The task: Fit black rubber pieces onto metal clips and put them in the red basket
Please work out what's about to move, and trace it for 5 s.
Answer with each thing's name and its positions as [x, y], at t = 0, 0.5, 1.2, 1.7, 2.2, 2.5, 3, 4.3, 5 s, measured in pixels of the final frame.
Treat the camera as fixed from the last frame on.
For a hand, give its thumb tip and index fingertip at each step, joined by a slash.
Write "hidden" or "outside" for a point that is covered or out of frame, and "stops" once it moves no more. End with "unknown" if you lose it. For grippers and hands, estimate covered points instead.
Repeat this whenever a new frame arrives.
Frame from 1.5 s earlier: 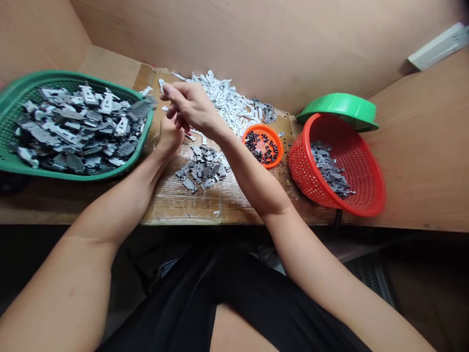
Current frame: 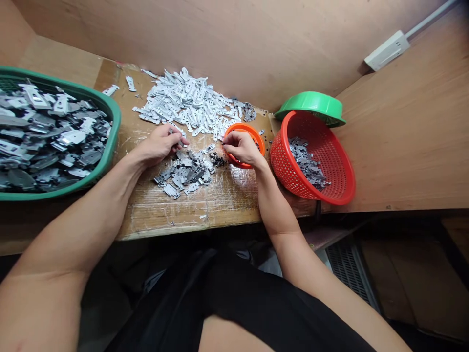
grey metal clip plate: [180, 136] [187, 146] [186, 144] [185, 144] [183, 142] [183, 142] [183, 142] [180, 139] [179, 139]
left hand: [188, 142]/[180, 137] [195, 142]/[180, 136] [194, 140]/[180, 135] [190, 142]/[179, 135] [188, 143]/[178, 135] [187, 144]/[176, 133] [187, 138]/[173, 131] [181, 135]/[171, 130] [179, 135]/[168, 131]
right hand: [223, 148]/[224, 148] [196, 150]/[194, 150] [196, 149]/[196, 153] [209, 146]/[207, 151] [223, 157]/[224, 161] [217, 155]/[220, 154] [167, 131]/[190, 137] [171, 140]/[191, 140] [195, 122]/[195, 126]

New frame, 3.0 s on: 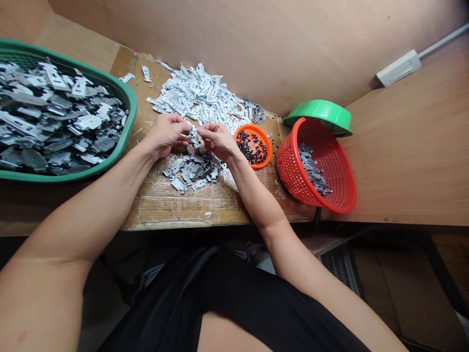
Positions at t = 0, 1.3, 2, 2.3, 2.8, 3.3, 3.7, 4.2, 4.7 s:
grey metal clip plate: [194, 137] [192, 134] [190, 133] [189, 134] [189, 133] [186, 134] [184, 131] [189, 132] [203, 133]
silver metal clip lever: hidden hidden hidden hidden [211, 116] [189, 131] [186, 128] [191, 131] [204, 132]
left hand: [198, 133]/[186, 125] [193, 130]/[183, 124] [190, 129]/[180, 124] [187, 129]/[180, 123] [187, 129]/[178, 123] [188, 127]/[178, 122] [187, 128]/[178, 123] [190, 130]/[177, 123] [201, 138]/[200, 140]
right hand: [181, 124]/[201, 132] [183, 133]/[202, 135] [206, 118]/[206, 122] [198, 106]/[194, 109] [210, 119]/[207, 120] [192, 134]/[192, 137] [188, 132]/[189, 136] [188, 139]/[189, 140] [192, 133]/[205, 144]

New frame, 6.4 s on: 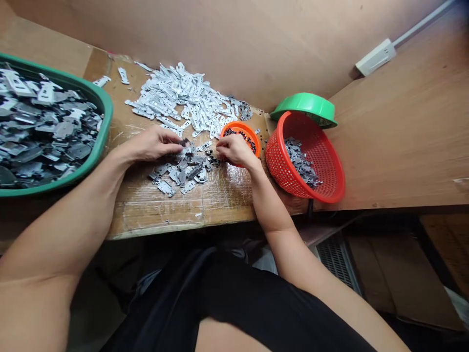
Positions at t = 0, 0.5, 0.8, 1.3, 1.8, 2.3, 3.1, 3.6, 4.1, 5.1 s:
grey metal clip plate: [183, 146] [177, 145] [175, 148] [179, 146] [176, 142] [174, 140] [176, 141] [176, 139] [178, 141] [172, 135]
left hand: [183, 152]/[180, 154] [182, 144]/[177, 140] [182, 143]/[174, 136] [184, 140]/[167, 132] [179, 134]/[169, 135] [181, 133]/[168, 133] [179, 137]/[168, 135] [182, 137]/[169, 134] [182, 136]/[171, 135] [173, 130]/[160, 126]
right hand: [218, 150]/[216, 155] [214, 151]/[210, 155] [198, 147]/[195, 148] [186, 148]/[189, 148] [202, 140]/[203, 141] [209, 147]/[210, 152] [207, 146]/[207, 149] [160, 130]/[183, 139] [157, 136]/[180, 140] [182, 132]/[184, 130]

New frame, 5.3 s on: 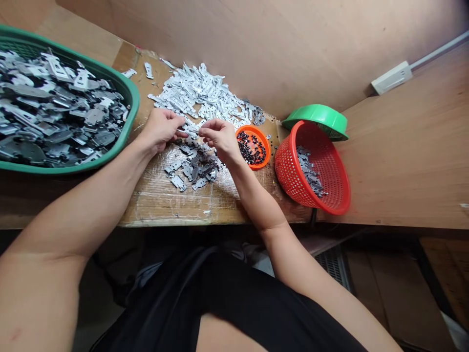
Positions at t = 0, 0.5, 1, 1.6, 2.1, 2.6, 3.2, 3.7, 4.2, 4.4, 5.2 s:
grey metal clip plate: [188, 130] [187, 127] [188, 127] [191, 130] [193, 131] [191, 130] [198, 133] [190, 123] [196, 127] [196, 128] [207, 139]
silver metal clip lever: [194, 128] [190, 126] [191, 126] [193, 130] [195, 130] [192, 129] [199, 132] [192, 121] [197, 125] [197, 125] [208, 137]
left hand: [192, 122]/[179, 120] [192, 120]/[180, 120] [191, 121]/[181, 122] [199, 127]/[185, 123] [202, 127]/[186, 125] [196, 130]/[184, 125] [205, 141]/[197, 138] [188, 127]/[186, 120] [196, 129]/[191, 125] [196, 131]/[192, 127] [204, 143]/[203, 141]
right hand: [192, 130]/[203, 130] [182, 125]/[198, 128] [177, 126]/[199, 130] [185, 136]/[199, 135] [184, 128]/[203, 130] [182, 125]/[196, 127] [186, 127]/[202, 132] [228, 145]/[225, 146] [227, 166]/[228, 170] [228, 163]/[230, 166] [200, 138]/[213, 141]

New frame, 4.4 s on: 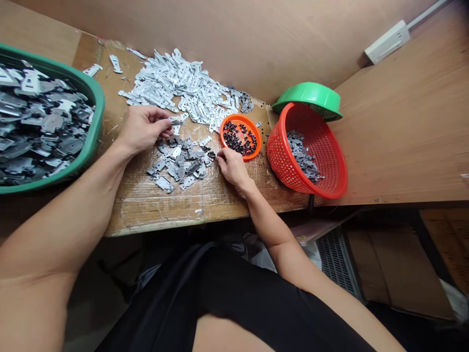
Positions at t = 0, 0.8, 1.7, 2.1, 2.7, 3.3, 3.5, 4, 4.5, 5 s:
grey metal clip plate: [176, 124] [189, 136] [188, 139] [188, 141] [189, 141] hidden hidden hidden hidden hidden
silver metal clip lever: [177, 121] [189, 134] [189, 138] [189, 140] [190, 141] hidden hidden hidden hidden hidden
left hand: [176, 128]/[172, 124] [186, 140]/[185, 138] [183, 143]/[184, 141] [189, 143]/[187, 138] [189, 145]/[189, 146] [89, 90]/[69, 65] [153, 132]/[155, 134] [92, 133]/[97, 125] [48, 124]/[50, 121] [41, 132]/[15, 134]
right hand: [217, 158]/[218, 161] [179, 135]/[196, 137] [176, 135]/[197, 146] [175, 137]/[198, 148] [180, 140]/[200, 151] [234, 135]/[231, 135] [231, 142]/[224, 144] [229, 144]/[225, 146] stops

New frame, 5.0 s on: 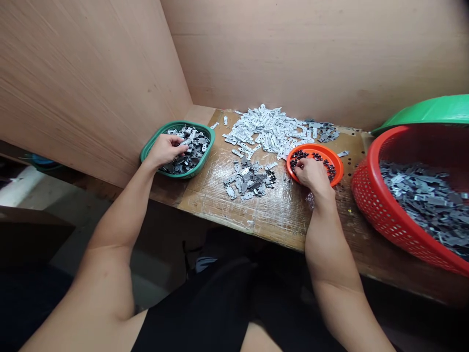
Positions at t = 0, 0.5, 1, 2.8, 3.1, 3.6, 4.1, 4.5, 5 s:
grey metal clip: hidden hidden [187, 156] [234, 132] [262, 156] [259, 165] stops
left hand: [190, 150]/[183, 151] [175, 145]/[176, 146] [199, 164]/[196, 163] [230, 138]/[229, 135] [259, 160]/[259, 154] [264, 162]/[260, 160] stops
right hand: [299, 169]/[295, 170] [299, 169]/[295, 170] [298, 169]/[295, 169] [251, 151]/[253, 150] [272, 163]/[273, 162] [267, 173]/[262, 175] [262, 173]/[258, 178] stops

